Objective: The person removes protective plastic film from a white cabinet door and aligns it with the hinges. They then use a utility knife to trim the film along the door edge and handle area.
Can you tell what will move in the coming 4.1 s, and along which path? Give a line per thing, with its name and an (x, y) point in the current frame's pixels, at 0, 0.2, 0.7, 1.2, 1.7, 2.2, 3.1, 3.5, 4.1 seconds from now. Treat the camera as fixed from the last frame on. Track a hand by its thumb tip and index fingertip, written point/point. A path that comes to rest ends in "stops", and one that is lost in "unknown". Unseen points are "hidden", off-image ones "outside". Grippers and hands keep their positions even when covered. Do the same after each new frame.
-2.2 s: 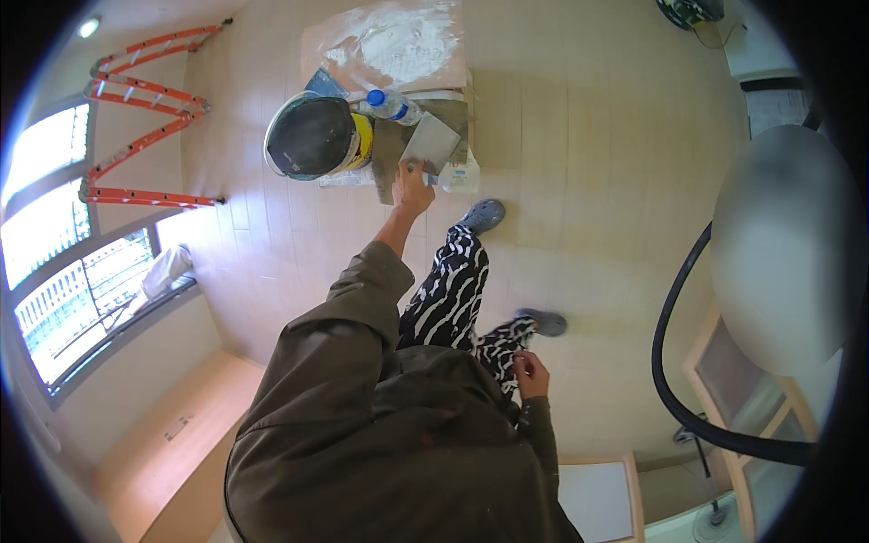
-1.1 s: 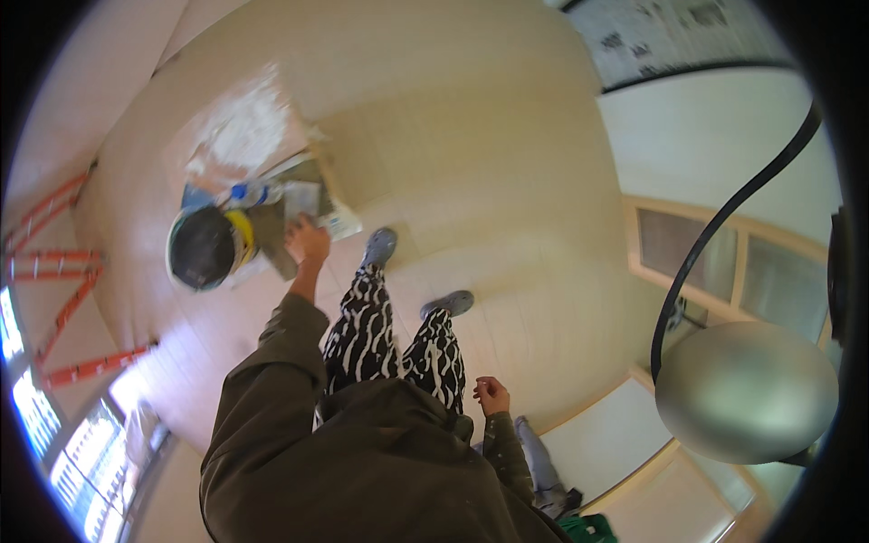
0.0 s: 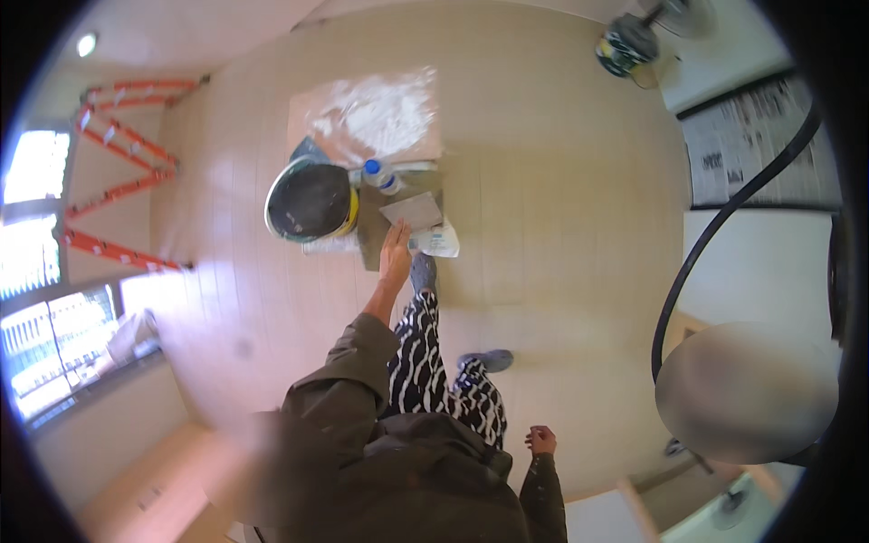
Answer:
flat metal scraper: (413, 212) (398, 234) (394, 235) (390, 236) stops
black zippered tool pouch: (311, 201) (311, 201) (316, 229) (347, 262) (293, 246) (278, 245) (277, 238) (292, 233) (271, 245)
left hand: (405, 242)/(410, 224) (388, 280)/(394, 258) (283, 245)/(263, 244) (305, 266)/(293, 271) (265, 259)/(226, 258) (261, 268)/(234, 273) (260, 264)/(265, 242) (282, 246)/(285, 226) (248, 266)/(259, 254)
right hand: (526, 427)/(524, 426) (502, 402)/(501, 403) (295, 193)/(297, 175) (336, 239)/(340, 225) (284, 197)/(280, 199) (270, 184)/(256, 180) (275, 277)/(269, 270) (242, 229)/(233, 211) (255, 243)/(253, 236)

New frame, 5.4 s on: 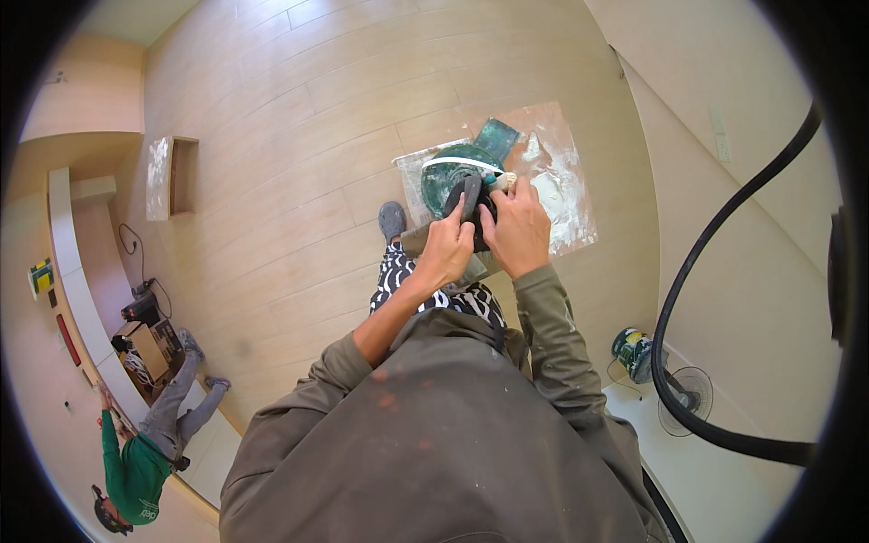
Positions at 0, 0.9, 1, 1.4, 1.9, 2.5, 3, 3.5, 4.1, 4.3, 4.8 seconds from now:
black zippered tool pouch: (474, 210) (470, 185) (474, 180) (479, 186) (459, 180) (472, 197) (472, 197) (472, 197) hidden hidden hidden
metal utility knife: hidden (608, 231) (610, 234) (605, 261) (617, 270) (531, 298) (437, 491) outside outside outside outside
left hand: (467, 222)/(462, 191) (459, 202)/(453, 161) (470, 198)/(464, 161) (474, 204)/(468, 180) (459, 209)/(442, 177) (523, 293)/(534, 301) (442, 488)/(439, 484) outside outside outside outside
right hand: (484, 208)/(495, 203) (648, 264)/(645, 266) (643, 269)/(644, 265) (604, 297)/(608, 257) (611, 288)/(628, 269) (517, 327)/(535, 325) (418, 494)/(427, 507) outside outside outside outside

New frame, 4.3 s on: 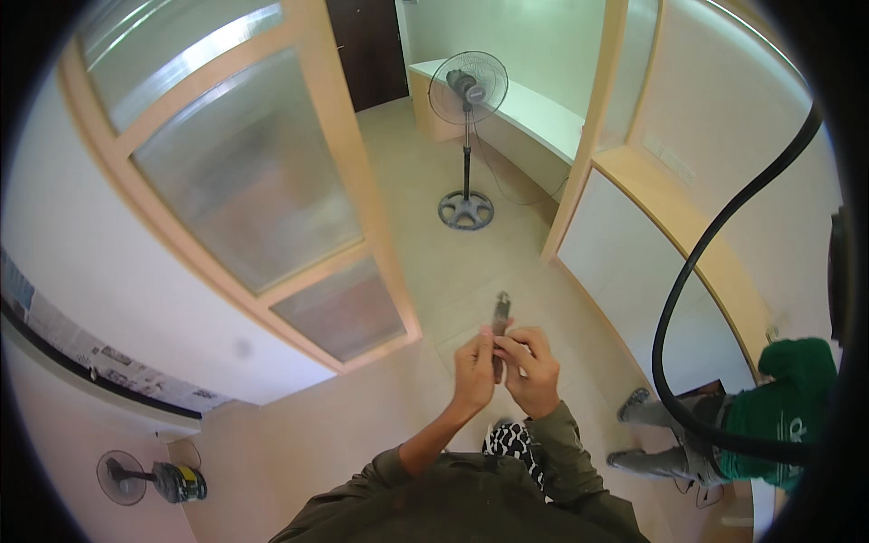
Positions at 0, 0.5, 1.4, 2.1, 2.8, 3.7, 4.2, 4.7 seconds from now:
metal utility knife: (500, 330) (488, 194) (366, 138) (309, 144) (168, 112) (111, 83) (112, 66) (113, 58)
left hand: (483, 328)/(510, 325) (481, 196)/(496, 206) (364, 143)/(374, 144) (310, 147)/(318, 152) (174, 109)/(164, 115) (117, 71)/(106, 97) (118, 59)/(108, 83) (122, 48)/(111, 68)
right hand: (505, 350)/(504, 337) (494, 199)/(491, 191) (373, 132)/(368, 130) (317, 139)/(312, 137) (175, 116)/(171, 109) (120, 83)/(114, 75) (120, 64)/(115, 54) (119, 53)/(119, 56)

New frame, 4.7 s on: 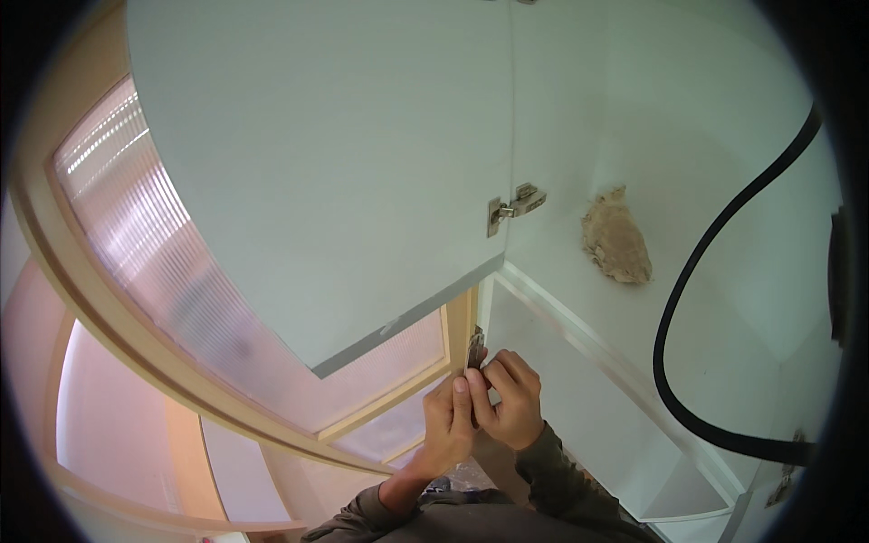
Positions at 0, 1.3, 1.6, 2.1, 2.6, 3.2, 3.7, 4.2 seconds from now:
metal utility knife: (475, 361) (415, 396) (420, 397) (419, 386) (397, 398) (409, 407) (383, 425) (353, 410)
left hand: (459, 377)/(482, 361) (401, 416)/(423, 419) (403, 411)/(423, 416) (411, 426)/(421, 396) (391, 433)/(393, 396) (409, 441)/(399, 406) (388, 442)/(369, 415) (367, 433)/(350, 404)
right hand: (470, 374)/(482, 378) (433, 420)/(417, 409) (427, 418)/(435, 376) (418, 414)/(433, 386) (403, 411)/(406, 401) (404, 422)/(415, 421) (378, 427)/(390, 431) (350, 415)/(356, 408)

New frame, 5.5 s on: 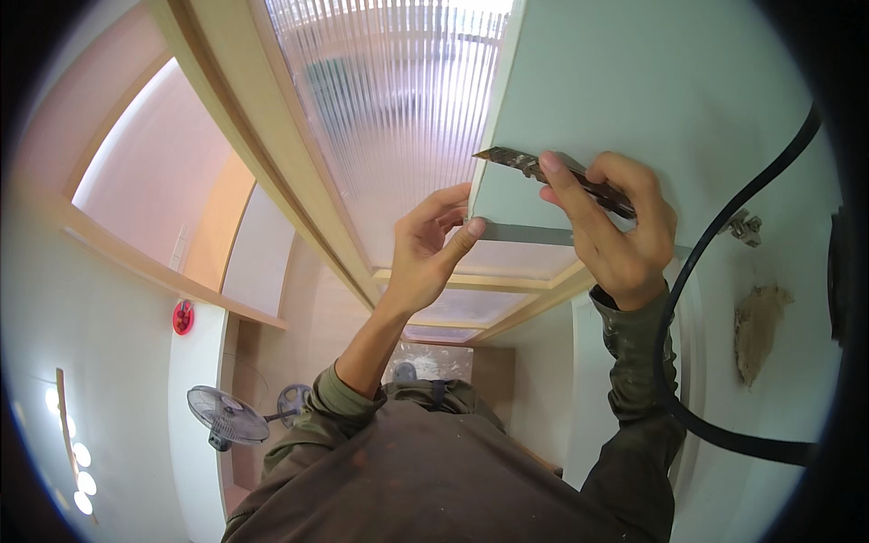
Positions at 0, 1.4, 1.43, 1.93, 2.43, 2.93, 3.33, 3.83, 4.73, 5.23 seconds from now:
metal utility knife: (557, 175) (558, 169) (557, 168) (537, 202) (538, 199) (541, 203) (537, 205) (532, 210) (578, 291) (578, 297)
white cabinet door with metal handle strip: (618, 109) (594, 116) (593, 115) (583, 139) (584, 144) (585, 149) (585, 144) (588, 144) (615, 138) (639, 129)
left hand: (482, 223)/(479, 185) (492, 131)/(487, 179) (489, 130)/(485, 177) (494, 182)/(496, 176) (488, 172)/(490, 183) (493, 177)/(498, 183) (488, 185)/(492, 186) (485, 184)/(494, 164) (471, 212)/(470, 207) (457, 264)/(451, 243)
right hand: (576, 185)/(548, 155) (557, 175)/(543, 149) (556, 179)/(541, 153) (548, 211)/(526, 189) (539, 204)/(517, 185) (541, 212)/(523, 190) (541, 212)/(516, 189) (549, 220)/(523, 196) (574, 292)/(583, 270) (576, 301)/(583, 278)

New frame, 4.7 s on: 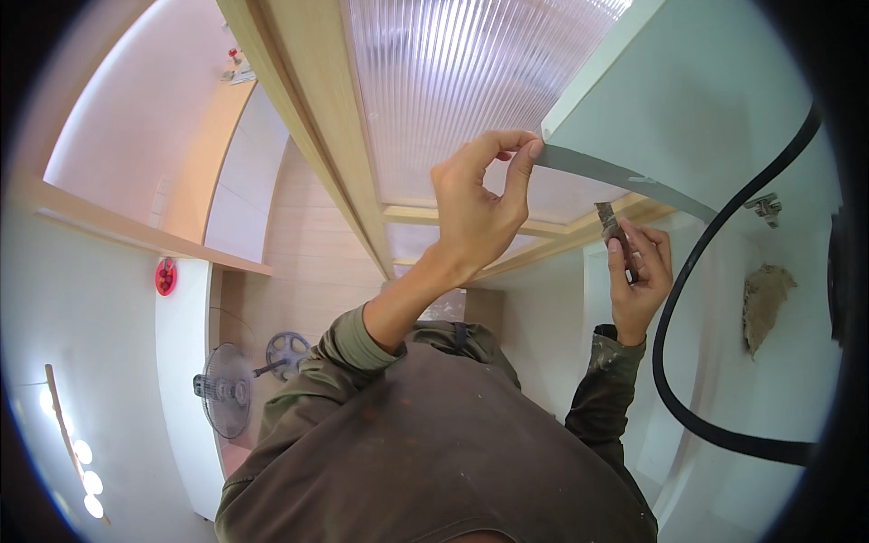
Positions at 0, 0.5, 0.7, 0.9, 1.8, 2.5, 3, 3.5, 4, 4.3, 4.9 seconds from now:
metal utility knife: (616, 242) (620, 248) (622, 247) (626, 250) (636, 307) (687, 404) (694, 439) (698, 441) (704, 437) (703, 432) (708, 429)
white cabinet door with metal handle strip: (679, 102) (703, 101) (703, 101) (706, 91) (783, 203) (763, 321) (748, 343) (731, 362) (721, 380) (721, 388) (719, 399)
left hand: (532, 148)/(531, 142) (505, 203)/(501, 180) (533, 175)/(524, 135) (565, 154)/(558, 117) (611, 293)/(600, 255) (670, 385)/(672, 379) (679, 396)/(683, 366) (690, 415)/(699, 396) (694, 413)/(699, 394) (695, 423)/(701, 400) (700, 426)/(702, 396)
right hand: (612, 242)/(624, 221) (616, 252)/(626, 229) (617, 252)/(628, 230) (623, 256)/(633, 234) (696, 292)/(698, 259) (700, 411)/(704, 390) (693, 435)/(711, 427) (699, 443)/(717, 426) (699, 442)/(717, 423) (695, 442)/(716, 415) (696, 438)/(716, 414)

